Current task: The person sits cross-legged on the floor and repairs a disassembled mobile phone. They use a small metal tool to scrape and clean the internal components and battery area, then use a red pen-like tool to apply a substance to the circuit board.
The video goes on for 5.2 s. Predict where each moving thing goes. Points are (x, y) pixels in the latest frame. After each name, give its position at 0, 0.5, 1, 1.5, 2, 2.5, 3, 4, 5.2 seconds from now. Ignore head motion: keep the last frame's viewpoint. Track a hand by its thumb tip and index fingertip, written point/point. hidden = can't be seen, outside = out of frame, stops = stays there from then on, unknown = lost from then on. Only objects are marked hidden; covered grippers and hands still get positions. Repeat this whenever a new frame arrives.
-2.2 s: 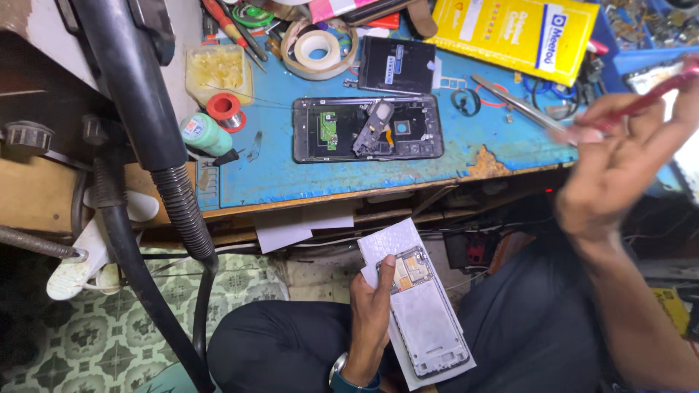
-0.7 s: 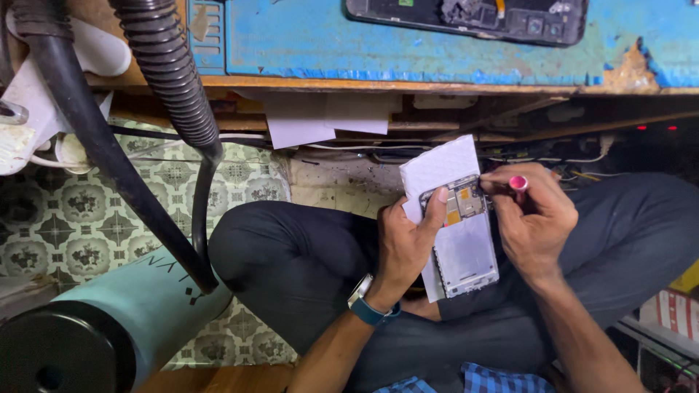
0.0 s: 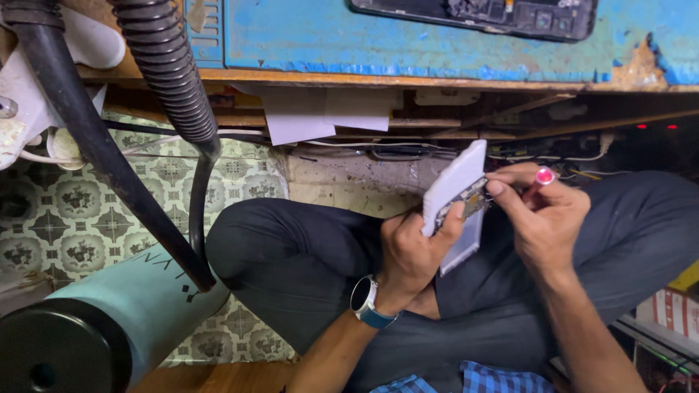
opened phone chassis on white padded sleeve: (461, 213) (534, 278) (497, 255) (468, 243) (466, 244) (466, 244) (470, 253) (470, 243) (468, 242)
red precision screwdriver: (540, 182) (632, 204) (592, 166) (568, 178) (567, 177) (560, 182) (511, 186) (577, 223) (534, 204)
left hand: (463, 212)/(447, 216) (520, 223)/(525, 225) (482, 204)/(489, 203) (450, 198)/(454, 200) (449, 198)/(454, 200) (450, 197)/(452, 199) (448, 198)/(452, 200) (453, 208)/(455, 204) (453, 207)/(453, 202)
right hand: (492, 185)/(497, 176) (577, 222)/(575, 211) (571, 197)/(554, 165) (543, 186)/(660, 180) (534, 185)/(642, 178) (529, 186)/(626, 182) (500, 196)/(541, 173) (537, 213)/(553, 192) (517, 198)/(587, 200)

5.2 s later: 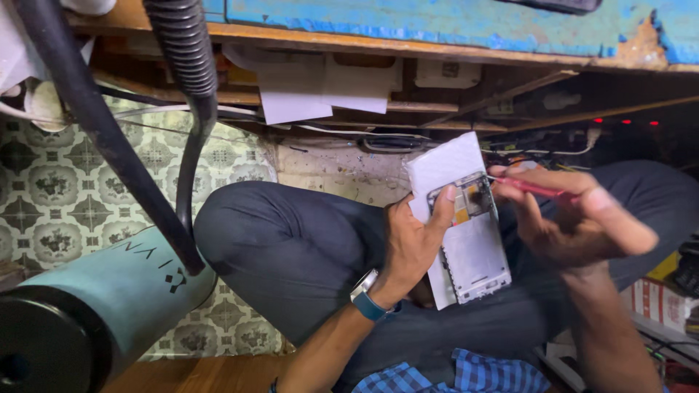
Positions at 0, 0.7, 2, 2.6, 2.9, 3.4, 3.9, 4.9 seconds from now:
opened phone chassis on white padded sleeve: (465, 229) (467, 239) (462, 209) (464, 225) (465, 226) (463, 210) (468, 228) (490, 212)
red precision screwdriver: (533, 188) (516, 164) (520, 173) (511, 161) (500, 158) (513, 162) (499, 167) (552, 224)
left hand: (451, 194)/(450, 191) (443, 188)/(447, 190) (451, 197)/(446, 204) (428, 182)/(444, 198) (438, 184)/(450, 195) (433, 182)/(449, 194) (445, 183)/(447, 192) (478, 235)/(448, 193)
right hand: (515, 184)/(587, 181) (494, 174)/(567, 152) (501, 182)/(497, 166) (485, 179)/(480, 172) (478, 180)/(472, 173) (480, 184)/(477, 163) (476, 185)/(466, 176) (493, 220)/(502, 208)

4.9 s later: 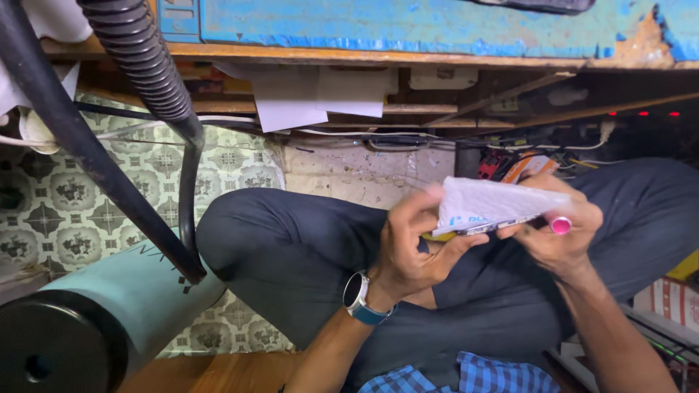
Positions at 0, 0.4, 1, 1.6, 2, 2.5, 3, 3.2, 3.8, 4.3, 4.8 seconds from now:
opened phone chassis on white padded sleeve: (491, 213) (488, 217) (490, 219) (484, 220) (460, 210) (461, 202) (464, 200) (461, 191) (461, 217) (463, 224) (462, 223)
red precision screwdriver: (559, 225) (546, 207) (535, 160) (543, 172) (527, 174) (552, 201) (527, 193) (521, 178) outside outside outside
left hand: (477, 237)/(446, 194) (480, 230)/(470, 214) (492, 237)/(483, 212) (477, 240)/(479, 212) (448, 202)/(443, 189) (453, 204)/(455, 197) (446, 202)/(449, 192) (446, 193)/(444, 184) (423, 167)/(434, 155) stops
right hand: (497, 220)/(507, 207) (493, 219)/(503, 201) (493, 207)/(499, 172) (502, 211)/(506, 184) (500, 189)/(493, 184) (504, 208)/(500, 198) (495, 194)/(497, 190) (488, 187)/(493, 178) outside outside outside

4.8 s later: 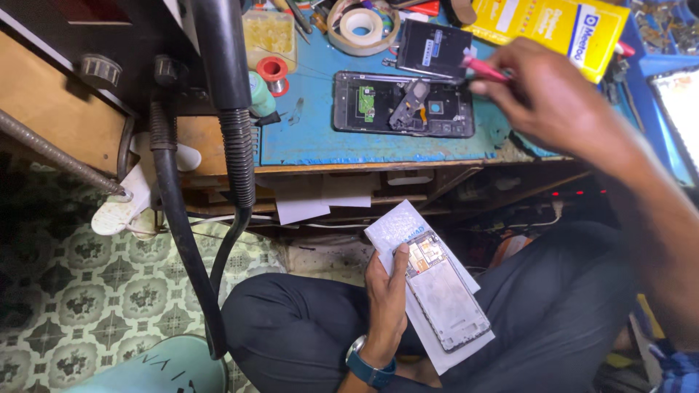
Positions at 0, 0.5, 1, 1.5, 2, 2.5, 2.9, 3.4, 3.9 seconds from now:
red precision screwdriver: (487, 71) (532, 103) (508, 105) (530, 85) (495, 62) (513, 59) (502, 80) (502, 58) (527, 60)
right hand: (478, 96)/(493, 81) (509, 115)/(518, 106) (498, 123)/(506, 106) (511, 105)/(528, 87) (484, 83)/(495, 68) (500, 78)/(511, 56) (485, 108)/(487, 88) (478, 85)/(487, 69) (502, 86)/(503, 68)

